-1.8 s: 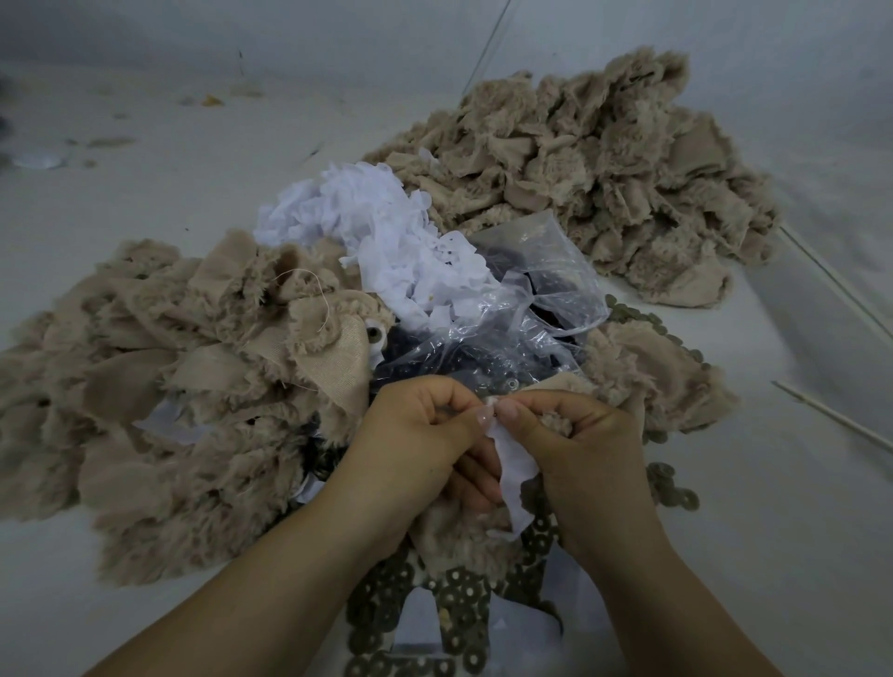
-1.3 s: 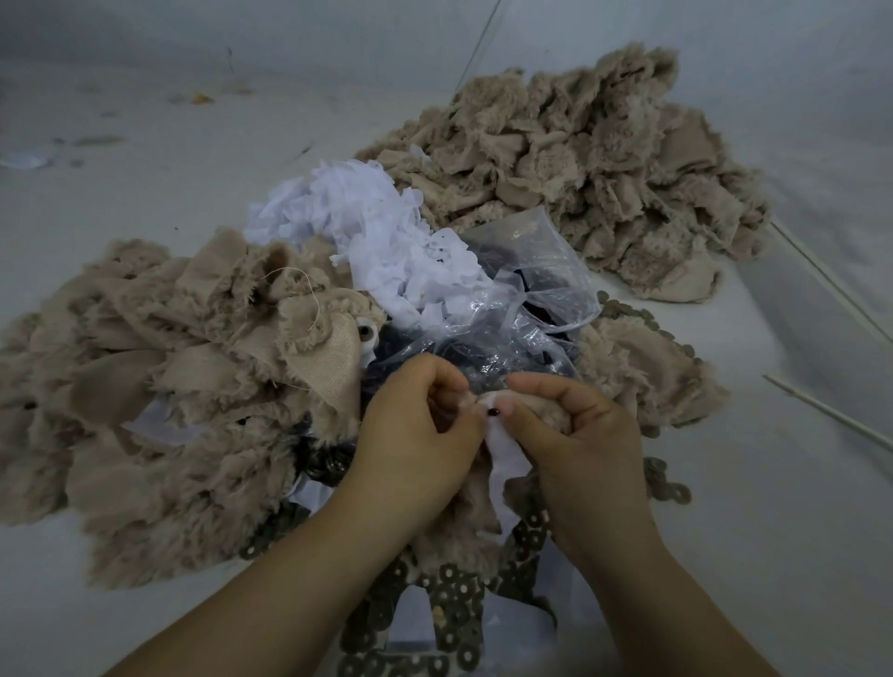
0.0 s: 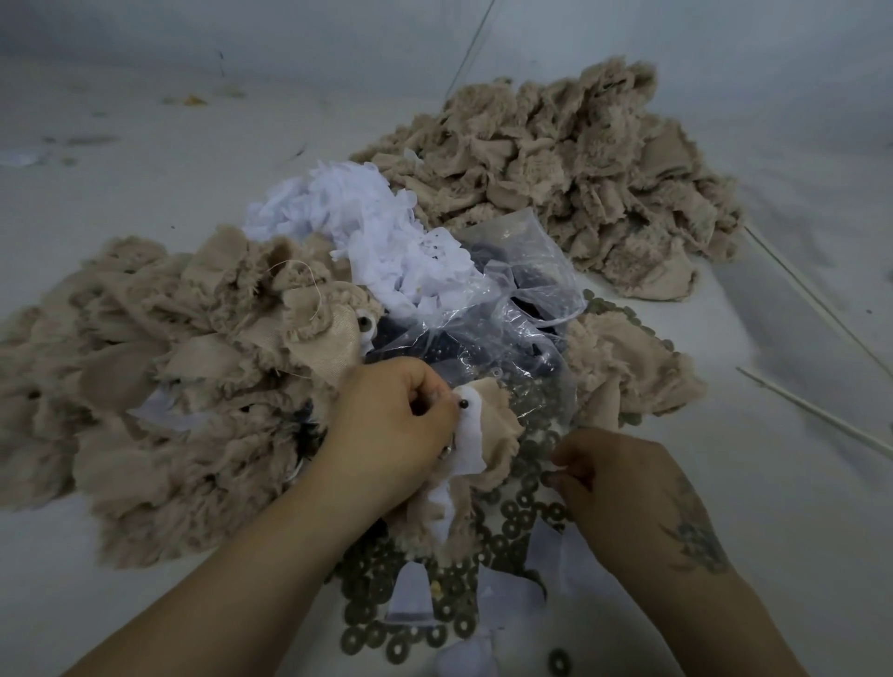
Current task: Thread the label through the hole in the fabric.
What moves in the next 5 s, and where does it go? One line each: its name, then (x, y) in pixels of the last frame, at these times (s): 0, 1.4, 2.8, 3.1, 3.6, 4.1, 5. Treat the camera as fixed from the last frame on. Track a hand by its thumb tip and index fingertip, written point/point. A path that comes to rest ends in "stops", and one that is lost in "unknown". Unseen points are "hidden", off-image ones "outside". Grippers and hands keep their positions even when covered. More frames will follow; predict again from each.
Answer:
tan furry fabric piece: (453, 475) (451, 489) (460, 490) (462, 489) (464, 443) (474, 397) (498, 436)
white fabric label strip: (462, 454) (483, 466) (492, 458) (490, 458) (497, 407) (511, 390) (514, 379)
left hand: (450, 391)/(445, 418) (477, 385)/(463, 403) (489, 387)/(491, 386) (484, 381)/(482, 392) (468, 347)/(473, 334) (500, 424)/(463, 406) (461, 398)/(457, 405)
right hand: (560, 467)/(555, 467) (485, 392)/(479, 374) (489, 409)/(501, 375) (489, 404)/(499, 375) (523, 372)/(507, 416) (510, 391)/(485, 407) (544, 394)/(549, 413)

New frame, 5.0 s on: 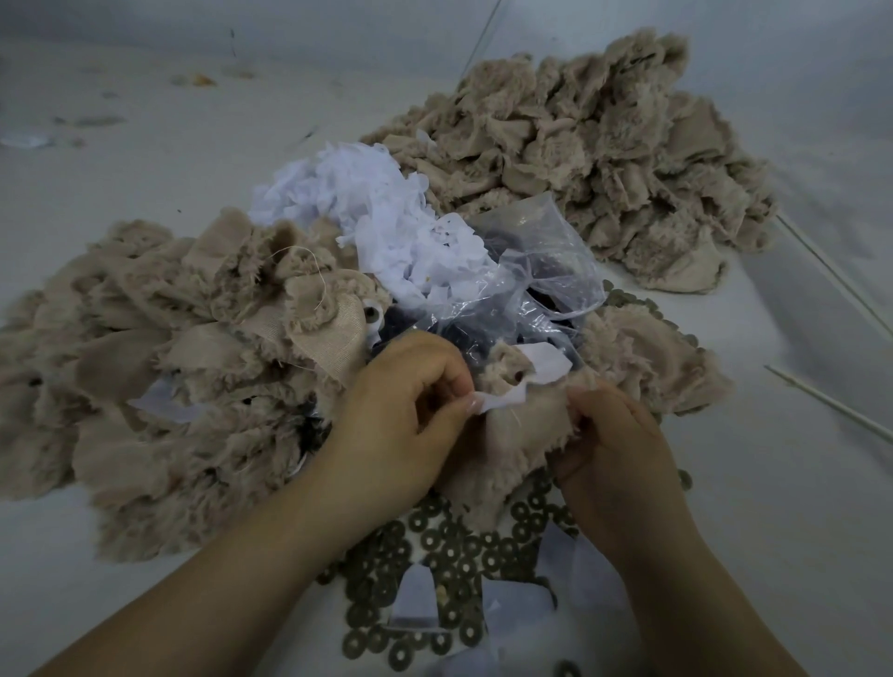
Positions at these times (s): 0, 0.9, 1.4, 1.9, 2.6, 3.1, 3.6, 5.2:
tan furry fabric piece: (509, 436) (498, 385) (496, 428) (505, 436) (506, 451) (502, 458) (510, 454) (504, 462)
white fabric label strip: (527, 375) (552, 378) (518, 368) (524, 363) (520, 364) (521, 372) (526, 377) (507, 381)
left hand: (471, 394)/(467, 403) (509, 416)/(511, 403) (466, 400)/(435, 426) (467, 394)/(462, 410) (496, 379)/(486, 398) (484, 369)/(498, 400) (510, 381)/(502, 401) (510, 395)/(505, 419)
right hand: (559, 392)/(564, 413) (523, 388)/(491, 374) (526, 396)/(499, 374) (528, 384)/(500, 366) (520, 385)/(496, 368) (518, 392)/(489, 379) (522, 397)/(480, 381) (517, 400)/(503, 390)

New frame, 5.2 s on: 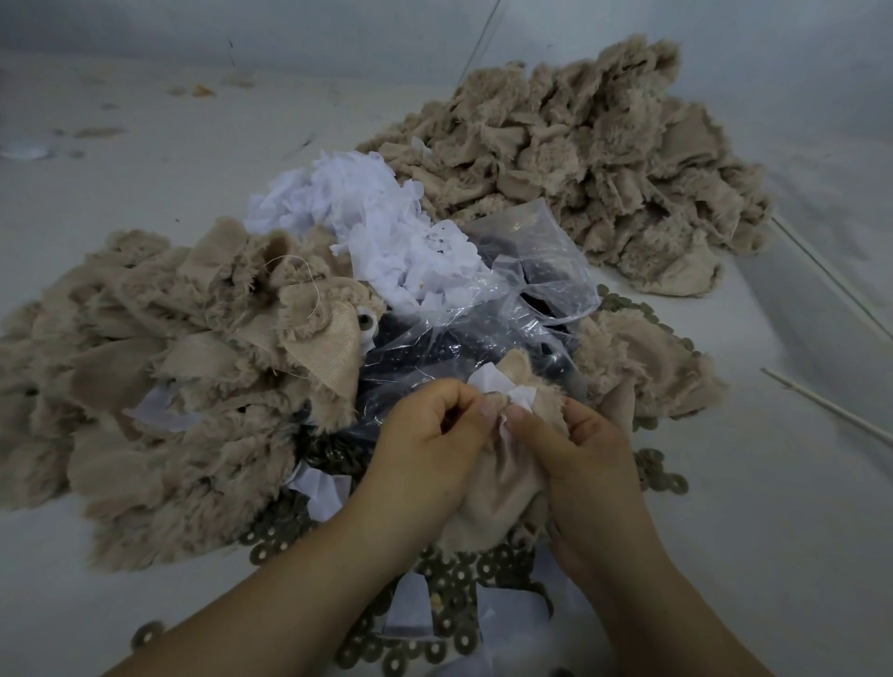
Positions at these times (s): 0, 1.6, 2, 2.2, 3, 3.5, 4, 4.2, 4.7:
tan furry fabric piece: (498, 468) (457, 459) (458, 461) (461, 452) (488, 439) (489, 440) (494, 438) (498, 434) (493, 445)
white fabric label strip: (501, 387) (481, 376) (481, 376) (480, 377) (501, 377) (493, 380) (491, 382) (489, 383) (508, 382)
left hand: (503, 400)/(499, 425) (465, 394)/(464, 401) (466, 391)/(466, 399) (463, 388)/(462, 395) (484, 390)/(472, 400) (481, 398)/(471, 408) (478, 405)/(473, 413) (477, 403)/(468, 414) (478, 399)/(476, 414)

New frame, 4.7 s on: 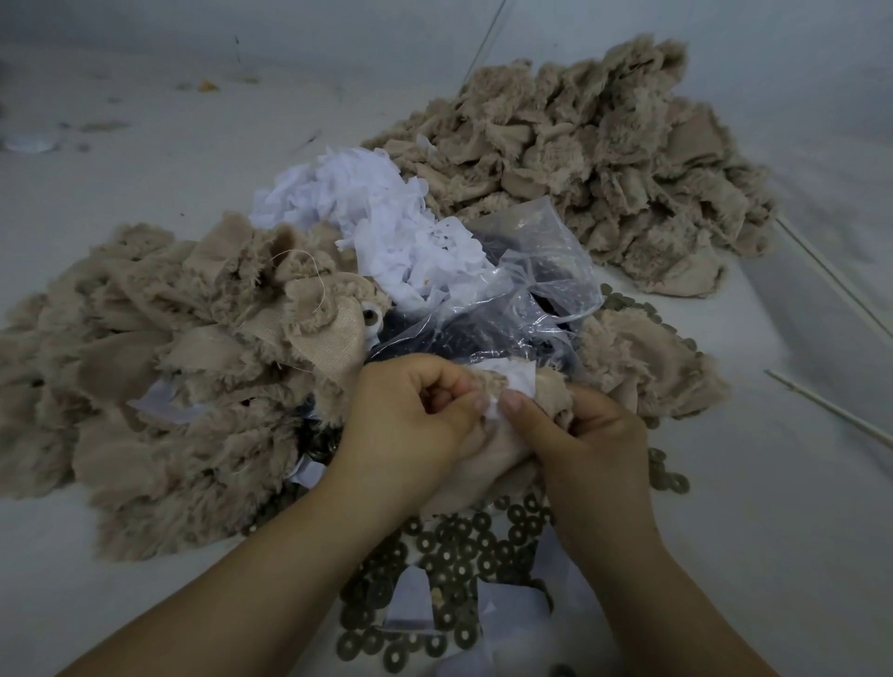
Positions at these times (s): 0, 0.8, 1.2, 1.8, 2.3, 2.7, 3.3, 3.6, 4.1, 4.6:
tan furry fabric piece: (495, 441) (508, 428) (512, 429) (499, 429) (497, 435) (495, 435) (511, 440) (509, 433) (476, 387) (485, 387)
white fabric label strip: (511, 378) (521, 376) (512, 362) (527, 374) (528, 372) (514, 373) (510, 364) (516, 364) (481, 351) (489, 356)
left hand: (481, 395)/(479, 410) (485, 395)/(499, 392) (487, 399)/(509, 391) (493, 374)/(482, 350) (485, 377)/(500, 332) (486, 381)/(490, 345) (500, 407)/(488, 364) (534, 485)/(502, 368) (449, 369)/(477, 376) (452, 377)/(485, 374)
right hand: (510, 396)/(506, 393) (522, 389)/(513, 381) (518, 384)/(507, 392) (532, 383)/(505, 390) (528, 391)/(486, 378) (518, 393)/(475, 401) (513, 392)/(468, 375) (517, 389)/(469, 381) (481, 433)/(448, 389) (477, 406)/(466, 414)

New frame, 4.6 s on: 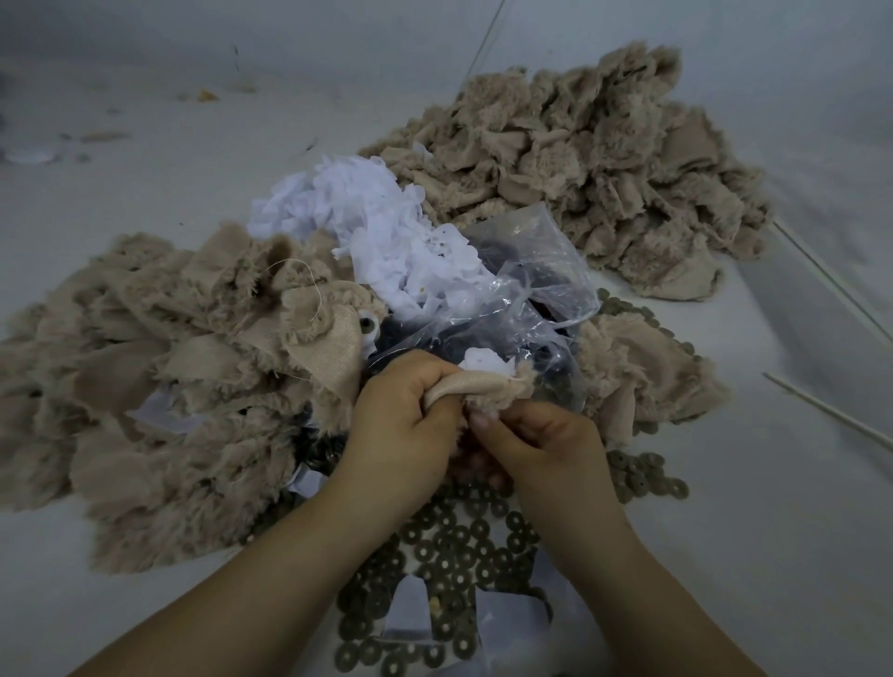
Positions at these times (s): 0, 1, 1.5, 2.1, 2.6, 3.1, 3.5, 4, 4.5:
tan furry fabric piece: (481, 394) (514, 415) (512, 421) (507, 420) (495, 462) (501, 467) (500, 466) (491, 462) (493, 455)
white fabric label strip: (486, 363) (507, 367) (516, 371) (513, 378) (509, 385) (505, 388) (504, 386) stops
left hand: (449, 385)/(482, 381) (486, 435)/(507, 403) (500, 409)/(515, 397) (512, 418)/(508, 399) (486, 401)/(500, 406) (489, 429)/(498, 412) (496, 427)/(501, 424) (490, 424)/(501, 415) (486, 414)/(486, 430)
right hand: (474, 413)/(463, 421) (534, 381)/(487, 386) (517, 403)/(488, 402) (510, 405)/(518, 452) (503, 404)/(533, 463) (499, 411)/(490, 437) (514, 408)/(515, 451) (511, 407)/(505, 434) (514, 401)/(522, 449)

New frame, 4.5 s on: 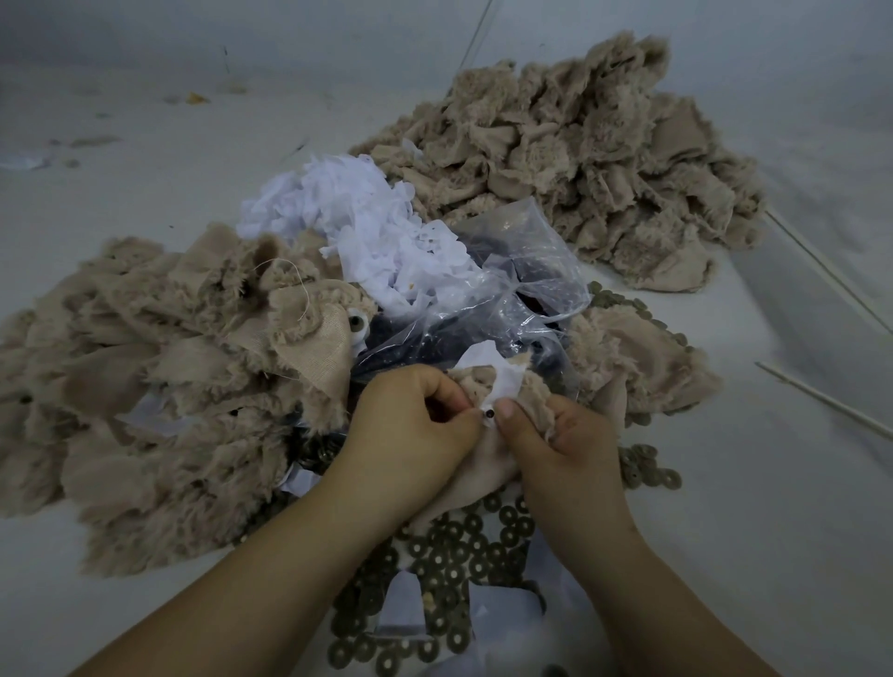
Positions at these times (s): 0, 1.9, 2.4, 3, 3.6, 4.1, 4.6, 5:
tan furry fabric piece: (484, 449) (473, 481) (476, 483) (479, 484) (472, 504) (468, 506) (471, 503) (464, 490)
white fabric label strip: (495, 374) (462, 400) (465, 400) (469, 401) (458, 394) (460, 394) (460, 395) hidden
small dark metal washer: hidden hidden (551, 476) hidden hidden hidden hidden (462, 412)
left hand: (477, 409)/(476, 424) (441, 426)/(450, 419) unknown
right hand: (504, 395)/(513, 443) (530, 459)/(535, 465) (537, 476)/(551, 459) (553, 433)/(546, 421) (473, 414)/(458, 417) (479, 411)/(454, 419) (487, 423)/(479, 433) (464, 414)/(460, 407)

